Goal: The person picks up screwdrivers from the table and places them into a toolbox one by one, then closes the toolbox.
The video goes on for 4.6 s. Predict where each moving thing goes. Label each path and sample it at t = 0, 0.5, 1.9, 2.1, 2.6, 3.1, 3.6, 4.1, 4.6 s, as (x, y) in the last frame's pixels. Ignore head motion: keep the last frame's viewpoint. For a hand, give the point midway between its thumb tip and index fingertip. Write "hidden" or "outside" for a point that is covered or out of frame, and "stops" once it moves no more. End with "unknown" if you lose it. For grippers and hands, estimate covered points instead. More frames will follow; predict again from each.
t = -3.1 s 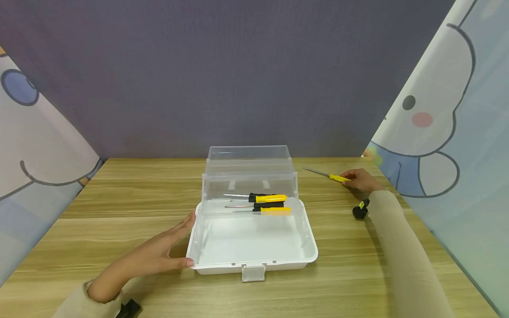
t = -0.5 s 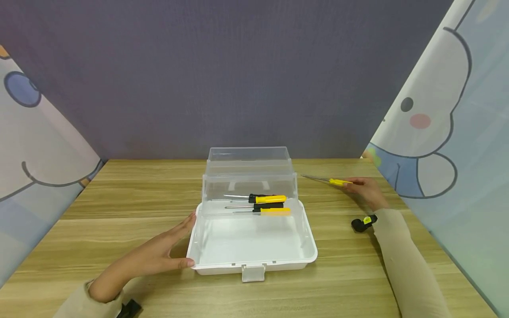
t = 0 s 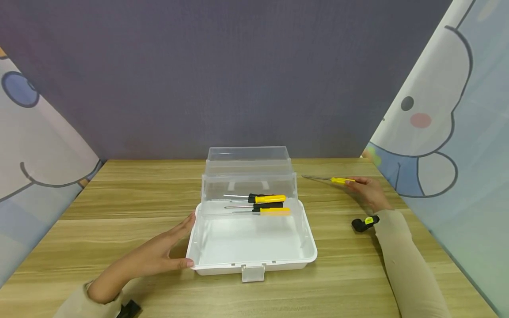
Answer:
yellow-handled screwdriver: (331, 179) (331, 177) (331, 168) (331, 168) (331, 166) (331, 165) (330, 164) (329, 163) (326, 163)
right hand: (350, 182) (351, 179) (351, 170) (352, 169) (353, 167) (353, 166) (353, 165) stops

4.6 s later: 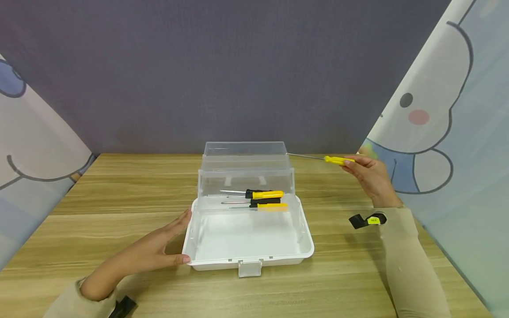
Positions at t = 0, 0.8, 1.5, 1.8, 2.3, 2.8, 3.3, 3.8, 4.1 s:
yellow-handled screwdriver: (324, 159) (310, 164) (298, 170) (294, 172) (285, 179) (274, 189) (267, 195) (261, 197) (260, 197)
right hand: (348, 159) (335, 164) (321, 169) (317, 171) (305, 177) (293, 186) (286, 192) (281, 195) (278, 196)

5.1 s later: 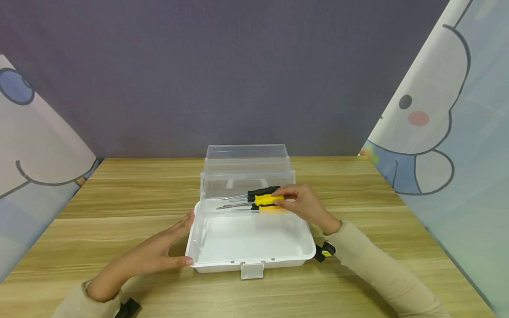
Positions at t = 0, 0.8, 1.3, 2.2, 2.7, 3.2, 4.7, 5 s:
left hand: (188, 241) (188, 240) (186, 237) (184, 207) (190, 206) (193, 207) stops
right hand: (274, 203) (275, 205) (294, 192) (301, 192) (297, 198) stops

